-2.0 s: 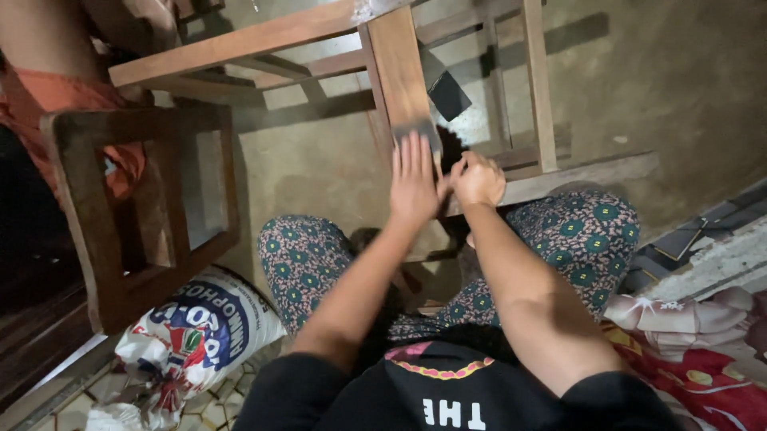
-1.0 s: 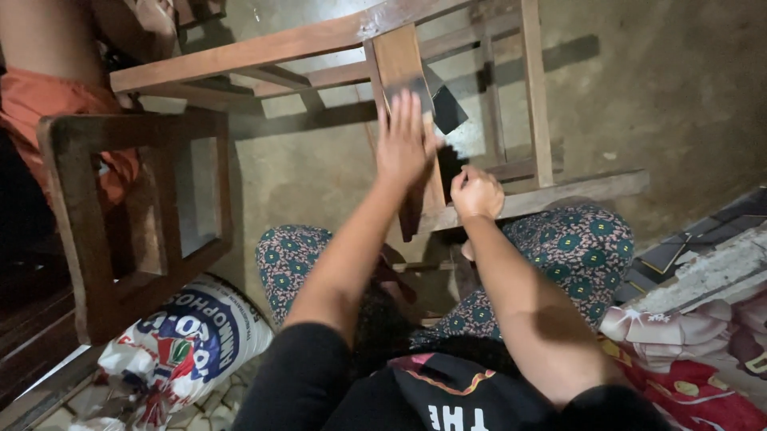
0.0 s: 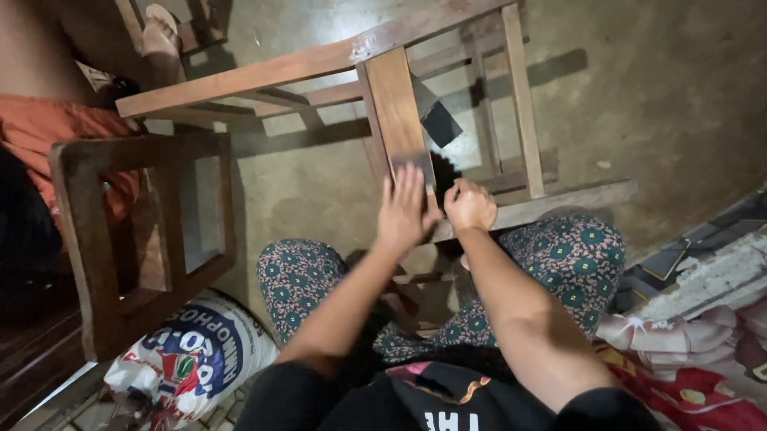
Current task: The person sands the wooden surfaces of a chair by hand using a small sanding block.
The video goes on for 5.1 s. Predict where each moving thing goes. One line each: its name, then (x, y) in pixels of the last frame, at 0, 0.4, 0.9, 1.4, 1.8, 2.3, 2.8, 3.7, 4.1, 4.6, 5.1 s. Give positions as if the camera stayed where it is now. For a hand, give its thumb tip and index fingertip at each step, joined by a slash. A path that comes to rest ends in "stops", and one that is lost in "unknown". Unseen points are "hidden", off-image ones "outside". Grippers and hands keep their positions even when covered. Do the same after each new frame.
small dark gray sanding block: (412, 171) (419, 182) (403, 123) (394, 73) (414, 140) (403, 116) (401, 104) (399, 110) (397, 101) (417, 181) (406, 144)
left hand: (440, 202)/(420, 163) (453, 213)/(429, 175) (443, 157)/(415, 121) (438, 100)/(404, 72) (440, 170)/(423, 138) (441, 140)/(416, 106) (446, 134)/(410, 99) (450, 145)/(409, 100) (449, 140)/(410, 94) (456, 211)/(426, 165) (450, 179)/(417, 132)

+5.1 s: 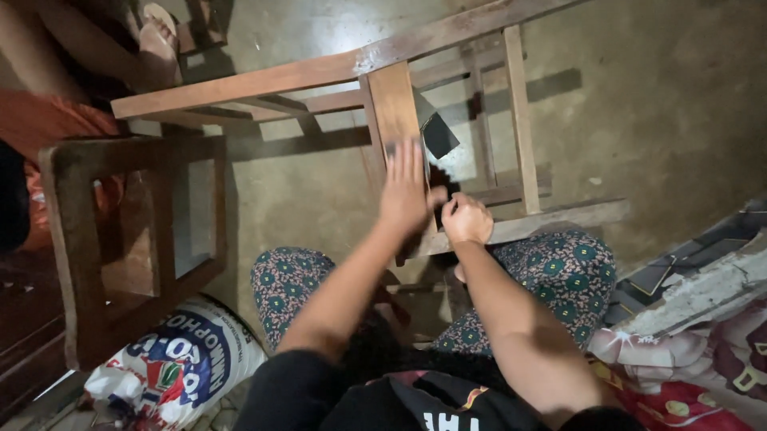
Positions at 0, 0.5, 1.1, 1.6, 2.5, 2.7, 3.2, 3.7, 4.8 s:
small dark gray sanding block: (404, 156) (395, 103) (395, 95) (400, 140) (394, 111) (409, 200) (392, 111) (392, 105) (400, 145)
left hand: (447, 192)/(415, 144) (441, 137)/(404, 95) (444, 128)/(402, 89) (449, 174)/(412, 129) (437, 144)/(403, 104) (438, 222)/(418, 184) (436, 146)/(403, 104) (431, 143)/(402, 102) (377, 194)/(383, 205)
right hand: (452, 199)/(453, 196) (451, 196)/(453, 193) (452, 196)/(455, 193) (452, 198)/(455, 195) (452, 199)/(453, 199) (451, 200)/(453, 197) (451, 198)/(453, 195) (451, 198)/(452, 195) (414, 144)/(423, 140)

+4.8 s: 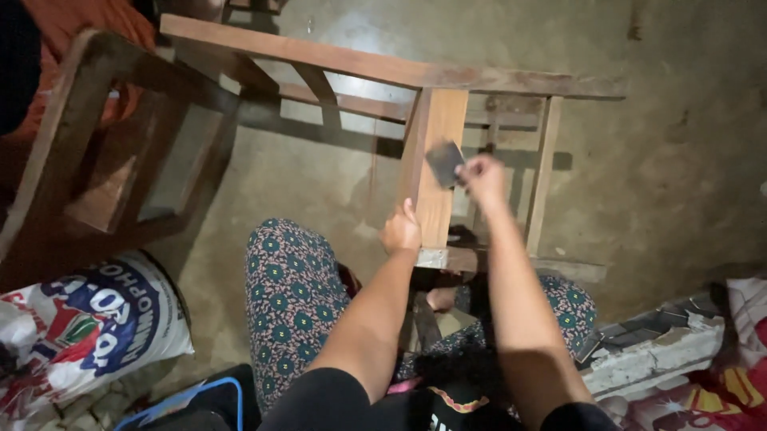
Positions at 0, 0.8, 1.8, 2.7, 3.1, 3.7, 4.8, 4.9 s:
small dark gray sanding block: (446, 164) (455, 122) (475, 109) (444, 233) (474, 228) (445, 237) (447, 235) (446, 227)
left hand: (409, 201)/(404, 215) (408, 203)/(404, 215) (408, 206)/(404, 217) (376, 216)/(373, 216) (376, 227)/(373, 223) (416, 227)/(408, 219) (414, 223)/(407, 228) (414, 223)/(408, 228)
right hand: (460, 167)/(468, 167) (487, 135)/(489, 134) (481, 142)/(481, 142) (462, 232)/(465, 231) (465, 229)/(470, 231) (453, 247)/(472, 231) (432, 257)/(433, 226) (430, 251)/(432, 219)

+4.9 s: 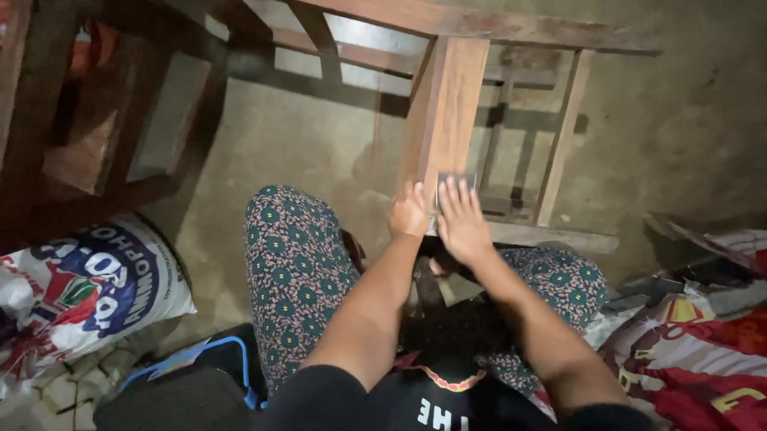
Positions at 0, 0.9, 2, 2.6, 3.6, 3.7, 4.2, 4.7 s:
small dark gray sanding block: (455, 190) (463, 86) (450, 195) (452, 171) (449, 183) (452, 180) (464, 62) (454, 162)
right hand: (437, 216)/(440, 182) (434, 119)/(446, 84) (435, 223)/(435, 189) (433, 198)/(437, 163) (429, 207)/(439, 176) (428, 203)/(440, 171) (432, 91)/(452, 54) (433, 186)/(442, 153)

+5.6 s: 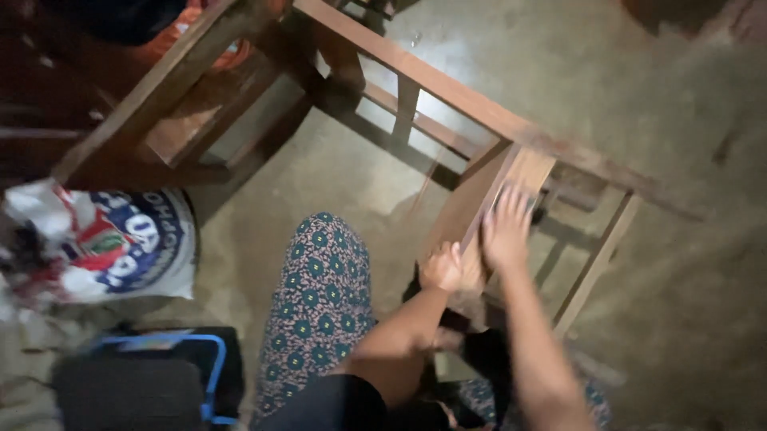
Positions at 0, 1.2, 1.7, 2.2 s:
small dark gray sanding block: (515, 204) (502, 244) (530, 167) (510, 212)
right hand: (484, 213)/(505, 190) (468, 258)/(493, 230) (492, 182)/(516, 161) (476, 224)/(501, 198)

